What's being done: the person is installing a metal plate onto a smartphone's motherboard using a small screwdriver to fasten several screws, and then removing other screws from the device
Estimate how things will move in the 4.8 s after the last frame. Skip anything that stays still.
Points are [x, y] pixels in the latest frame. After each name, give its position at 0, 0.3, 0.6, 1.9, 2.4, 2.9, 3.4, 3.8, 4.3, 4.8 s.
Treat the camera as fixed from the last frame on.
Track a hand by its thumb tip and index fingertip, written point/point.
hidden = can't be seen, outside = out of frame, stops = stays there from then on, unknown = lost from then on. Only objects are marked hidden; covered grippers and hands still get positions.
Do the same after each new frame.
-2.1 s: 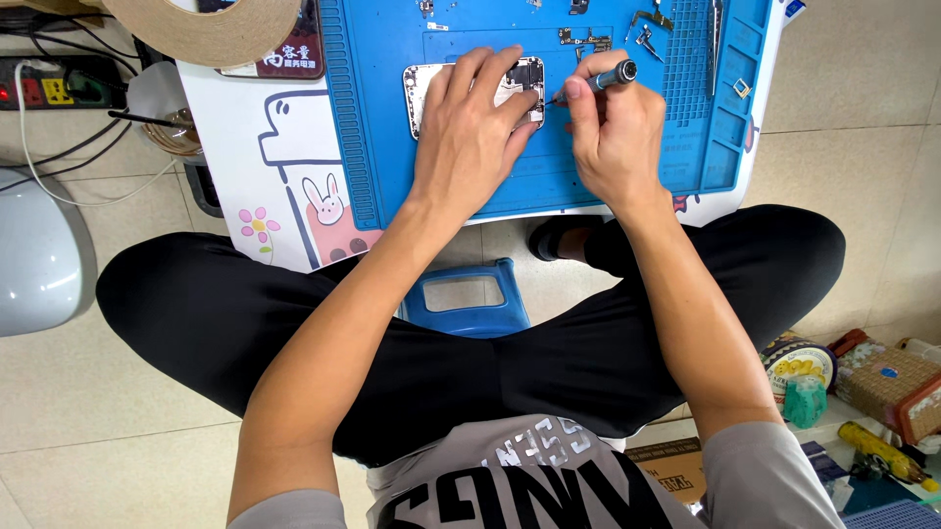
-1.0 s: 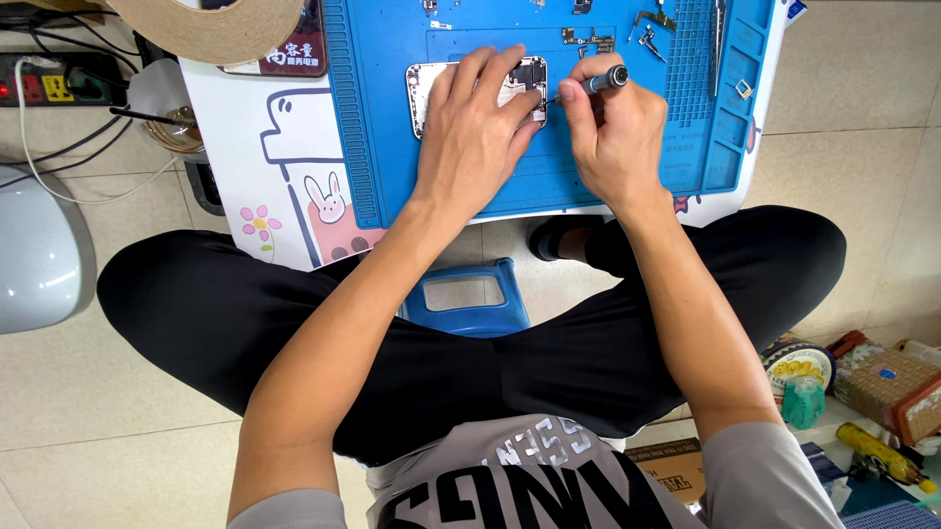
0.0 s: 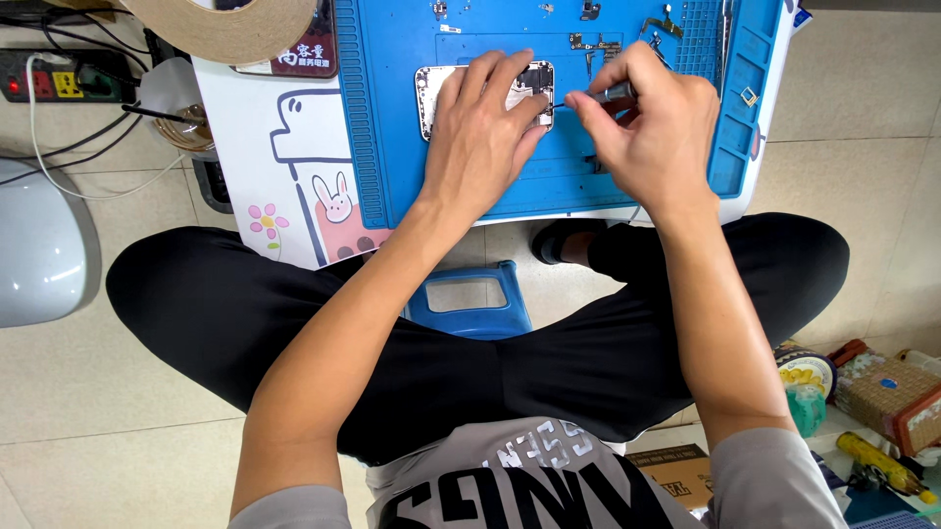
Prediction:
blue-silver precision screwdriver: [603, 96] [611, 90] [606, 91] [593, 99] [586, 102] [575, 101] [575, 100] [579, 98] hidden hidden
right hand: [573, 90]/[607, 87] [573, 73]/[618, 78] [589, 101]/[593, 81] [578, 108]/[590, 95] [586, 104]/[574, 54] [556, 100]/[609, 99] [555, 102]/[611, 105] [562, 104]/[597, 94] [561, 103]/[596, 100] [561, 100]/[602, 107]

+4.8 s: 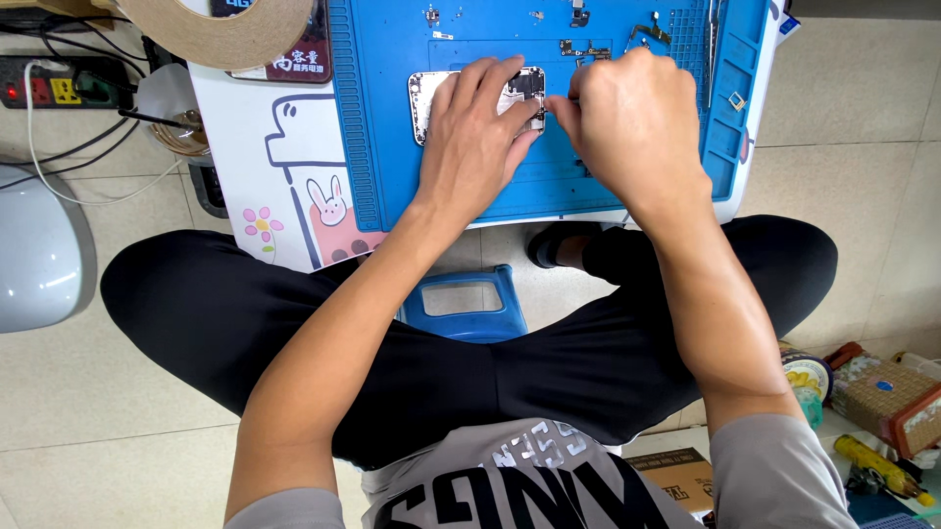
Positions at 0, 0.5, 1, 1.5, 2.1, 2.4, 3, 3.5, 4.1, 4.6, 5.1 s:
blue-silver precision screwdriver: hidden hidden hidden [555, 113] [567, 113] [552, 112] [559, 111] hidden hidden [645, 133] [633, 137]
left hand: [534, 128]/[534, 104] [535, 127]/[532, 103] [534, 130]/[533, 106] [534, 128]/[526, 71] [523, 134]/[491, 95] [523, 138]/[498, 86] [524, 135]/[501, 84] [517, 134]/[492, 95] [518, 139]/[496, 97] [520, 133]/[539, 111] [504, 149]/[541, 119]
right hand: [555, 104]/[595, 111] [555, 102]/[597, 115] [556, 105]/[594, 114] [572, 111]/[575, 114] [572, 118]/[573, 100] [560, 104]/[580, 109] [573, 112]/[573, 106] [580, 101]/[574, 121] [581, 97]/[577, 107] [609, 117]/[628, 124] [600, 125]/[613, 131]

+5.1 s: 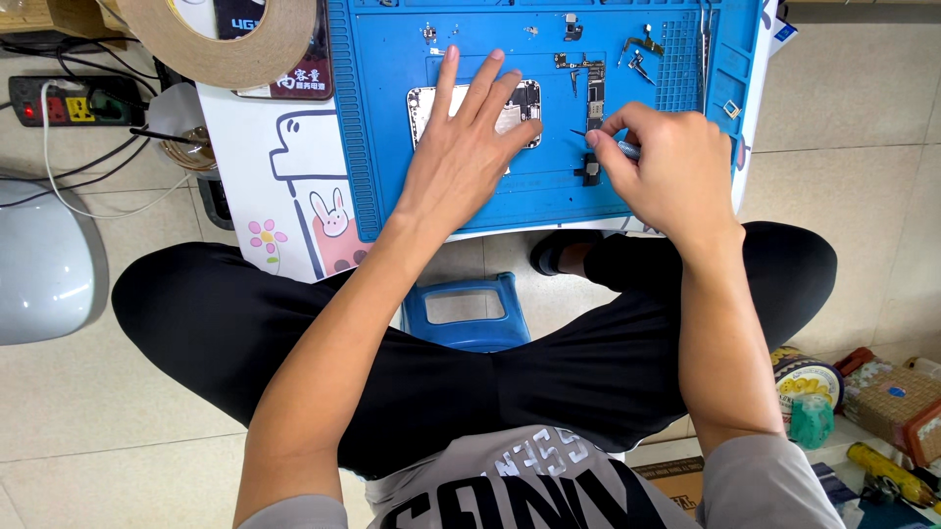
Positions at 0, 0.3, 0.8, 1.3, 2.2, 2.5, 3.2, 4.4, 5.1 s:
blue-silver precision screwdriver: [626, 147] [627, 143] [625, 142] [616, 135] [657, 104] [645, 105] [633, 168] [571, 183] [611, 154]
left hand: [501, 160]/[536, 131] [498, 158]/[541, 121] [496, 137]/[529, 128] [507, 137]/[525, 128] [516, 148]/[523, 103] [514, 146]/[537, 111] [517, 144]/[529, 109] [513, 141]/[529, 106] [557, 132]/[561, 120]
right hand: [593, 135]/[607, 141] [595, 128]/[609, 130] [591, 130]/[607, 131] [585, 130]/[599, 122] [624, 103]/[631, 86] [620, 95]/[626, 82] [648, 155]/[627, 159] [568, 172]/[562, 177] [626, 157]/[607, 135]

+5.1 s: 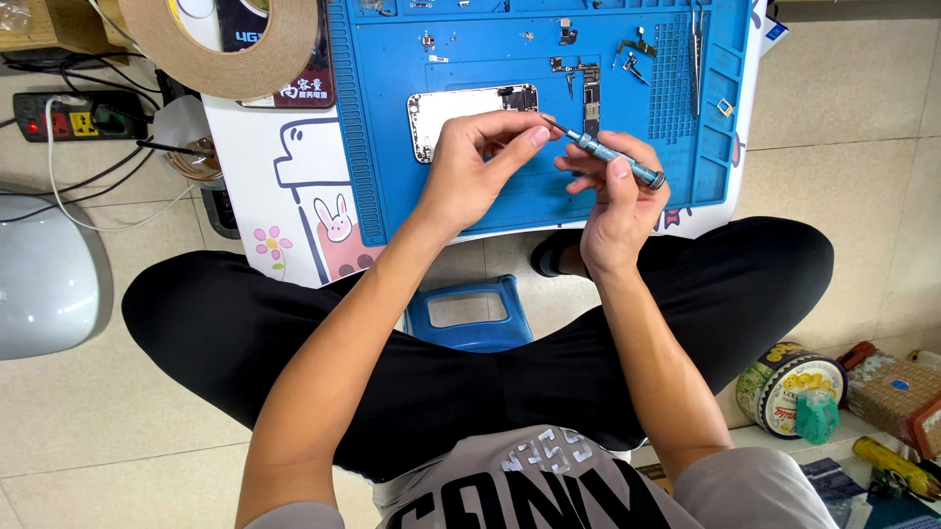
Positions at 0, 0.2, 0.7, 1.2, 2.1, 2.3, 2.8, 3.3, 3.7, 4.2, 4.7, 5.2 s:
blue-silver precision screwdriver: [607, 154] [604, 156] [657, 127] [656, 112] [639, 123] [638, 123] [635, 123] [631, 124] [637, 123] [633, 129] [628, 126] [627, 101]
left hand: [553, 134]/[557, 122] [545, 129]/[554, 120] [547, 133]/[554, 126] [547, 138]/[549, 133] [553, 144]/[553, 137] [554, 143]/[554, 138] [549, 146]/[553, 140] [546, 147]/[549, 141] [551, 145]/[554, 136] [548, 150]/[552, 144] [546, 149]/[552, 143] [515, 144]/[519, 134]
right hand: [622, 157]/[603, 136] [619, 159]/[598, 139] [692, 122]/[649, 111] [667, 103]/[634, 103] [639, 113]/[619, 113] [638, 111]/[618, 112] [641, 113]/[615, 125] [624, 107]/[604, 126] [632, 106]/[603, 121] [624, 110]/[600, 124] [625, 106]/[598, 121] [630, 88]/[607, 95]

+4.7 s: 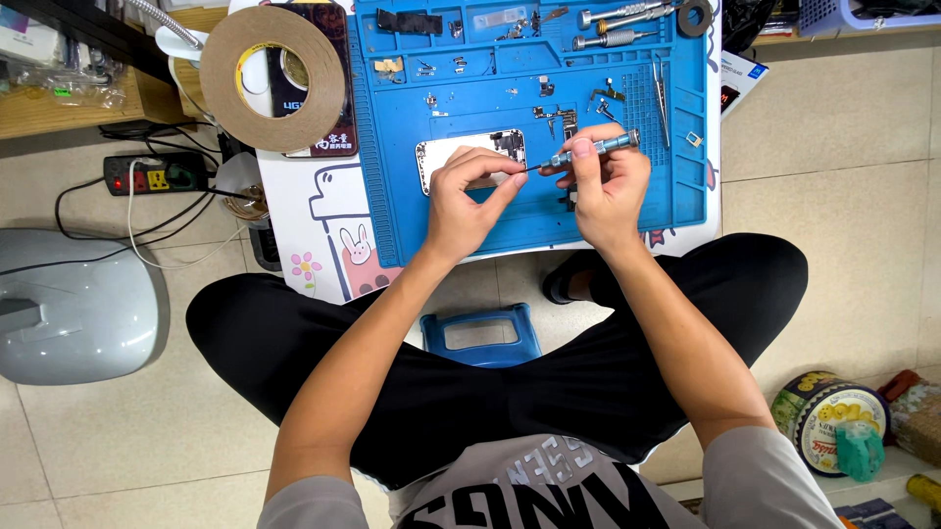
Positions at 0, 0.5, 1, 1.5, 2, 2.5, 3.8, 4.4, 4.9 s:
blue-silver precision screwdriver: [585, 151] [585, 132] [557, 131] [551, 131] [546, 132] [546, 133] [550, 126] [543, 132] [538, 133]
left hand: [522, 174]/[527, 168] [502, 173]/[504, 164] [504, 175]/[505, 158] stops
right hand: [579, 136]/[562, 149] [584, 122]/[570, 129] [546, 126]/[543, 131] [540, 127]/[538, 133] [536, 129]/[536, 131] [534, 130]/[535, 134] [518, 125]/[551, 119] [523, 132]/[570, 129] [523, 135]/[559, 124]

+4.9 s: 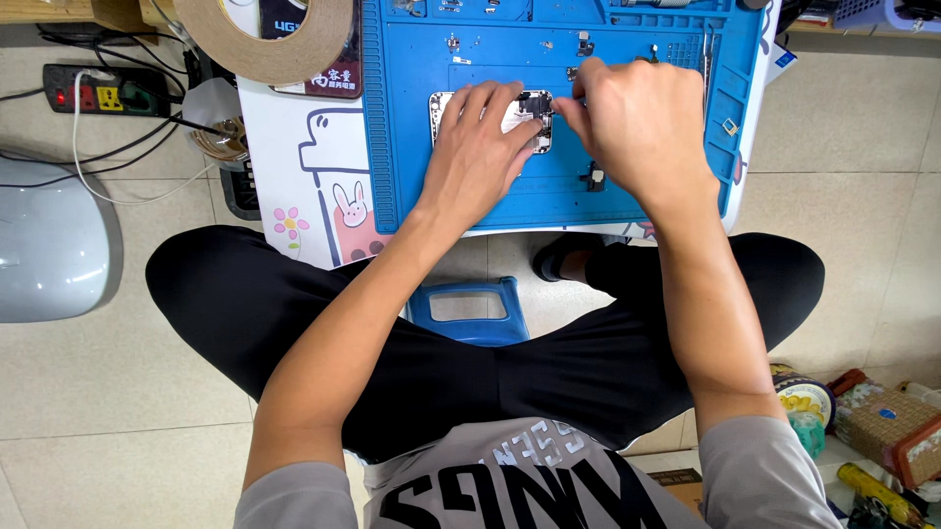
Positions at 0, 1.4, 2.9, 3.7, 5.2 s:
right hand: [560, 101]/[604, 93] [566, 109]/[579, 95] [558, 93]/[579, 83] [560, 96]/[594, 85] [557, 93]/[587, 89]

